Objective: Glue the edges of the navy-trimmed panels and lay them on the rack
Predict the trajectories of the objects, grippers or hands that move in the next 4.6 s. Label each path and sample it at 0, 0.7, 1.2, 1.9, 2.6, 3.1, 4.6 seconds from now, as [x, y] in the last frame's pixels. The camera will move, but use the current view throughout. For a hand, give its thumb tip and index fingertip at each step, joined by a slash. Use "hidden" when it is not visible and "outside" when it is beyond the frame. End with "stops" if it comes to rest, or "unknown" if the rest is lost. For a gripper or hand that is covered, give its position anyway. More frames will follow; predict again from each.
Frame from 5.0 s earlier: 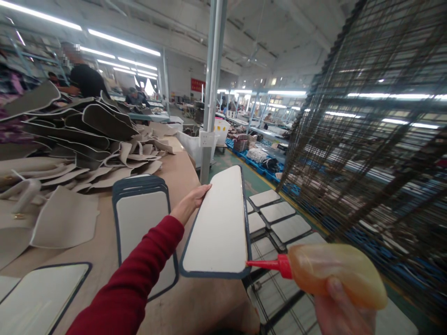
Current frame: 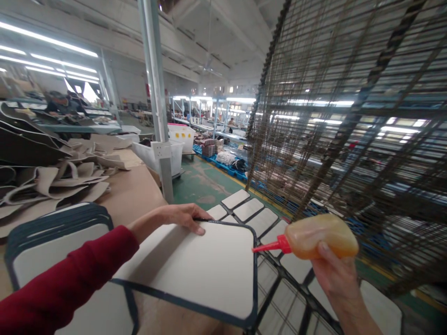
glue bottle with red nozzle: [316, 238] [321, 255] [322, 260] [325, 264] [320, 262] [308, 257] [286, 258]
navy-trimmed white panel: [192, 265] [191, 263] [188, 260] [184, 256] [194, 264] [198, 265] [195, 276]
left hand: [206, 237]/[217, 235] [204, 233]/[216, 232] [202, 233]/[213, 232] [199, 228]/[211, 226] [204, 231]/[213, 226] [203, 232]/[211, 228] [200, 230]/[206, 229]
right hand: [317, 239]/[323, 228] [321, 255]/[324, 232] [322, 261]/[327, 233] [325, 265]/[336, 250] [317, 259]/[334, 253] [302, 253]/[319, 247] [283, 256]/[297, 248]

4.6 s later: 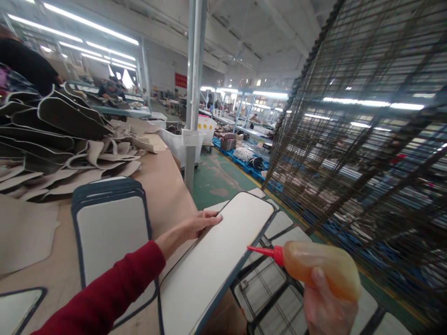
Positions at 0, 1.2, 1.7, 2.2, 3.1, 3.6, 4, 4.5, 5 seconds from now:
glue bottle with red nozzle: [316, 266] [312, 273] [305, 274] [298, 275] [294, 219] [302, 234] [308, 246] [326, 296] [327, 294]
navy-trimmed white panel: [215, 261] [225, 246] [229, 237] [229, 229] [226, 232] [228, 226] [244, 243] [256, 254] [261, 266]
left hand: [224, 219]/[228, 220] [233, 209]/[232, 212] [235, 203]/[232, 207] [235, 198]/[232, 202] [236, 198]/[235, 201] [228, 206]/[238, 198] [247, 219]/[257, 210] [258, 228]/[267, 218] [264, 238]/[273, 226]
right hand: [314, 263]/[329, 259] [309, 274]/[309, 266] unknown

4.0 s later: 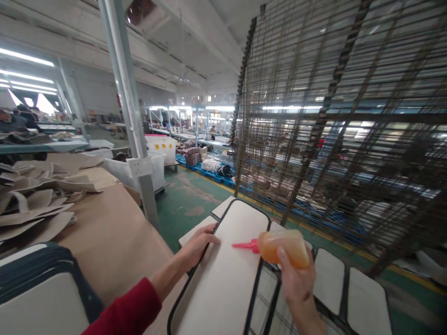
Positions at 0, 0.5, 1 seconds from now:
glue bottle with red nozzle: [281, 248] [307, 294] [307, 291]
navy-trimmed white panel: [222, 274] [237, 282] [245, 293]
left hand: [219, 245]/[228, 229] [233, 251]/[240, 233] [240, 259]/[247, 240]
right hand: [278, 250]/[292, 240] [313, 286]/[322, 271] [312, 283]/[326, 267]

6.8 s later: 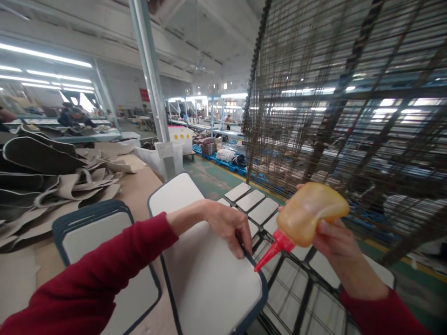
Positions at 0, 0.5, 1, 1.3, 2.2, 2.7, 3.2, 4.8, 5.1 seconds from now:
glue bottle with red nozzle: [309, 214] [291, 210] [284, 208] [284, 211] [293, 212] [291, 214] [287, 220] [290, 226] [296, 230]
navy-trimmed white panel: [206, 261] [199, 265] [190, 263] [185, 265] [169, 263] [164, 268] [163, 270] [155, 261] [162, 263]
left hand: [241, 269]/[249, 269] [233, 275]/[244, 275] [223, 270]/[236, 268] [219, 267]/[233, 266] [215, 238]/[220, 240] [210, 227]/[213, 233] [205, 224]/[209, 231] [195, 209]/[200, 213] [194, 206]/[199, 208]
right hand: [318, 218]/[305, 191] [296, 214]/[289, 195] [289, 211]/[279, 187] [288, 213]/[281, 191] [293, 215]/[297, 202] [289, 216]/[297, 197] [284, 219]/[291, 196] [287, 227]/[299, 208] [286, 232]/[301, 223]

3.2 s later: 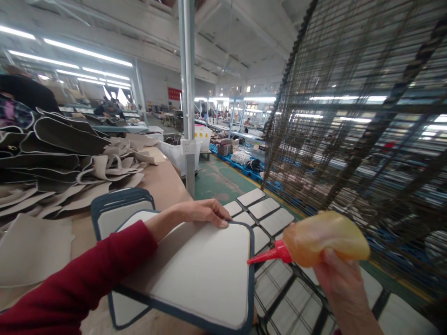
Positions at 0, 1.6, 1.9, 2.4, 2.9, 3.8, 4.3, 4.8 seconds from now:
glue bottle with red nozzle: [321, 241] [323, 248] [329, 254] [322, 245] [304, 230] [290, 233] [290, 239] [293, 248]
navy-trimmed white panel: [187, 268] [177, 255] [182, 259] [195, 258] [199, 261] [196, 271] [197, 269] [198, 267]
left hand: [231, 229]/[233, 236] [218, 210]/[221, 215] [217, 208]/[220, 209] [217, 208]/[217, 209] [212, 208]/[209, 211] [208, 209]/[205, 212] [209, 207]/[205, 209] [208, 203]/[206, 205]
right hand: [321, 241]/[327, 214] [320, 248]/[334, 230] [317, 253]/[335, 247] [315, 242]/[335, 238] [300, 228]/[315, 221] [288, 233]/[298, 226] [287, 240]/[295, 233] [289, 252]/[295, 237]

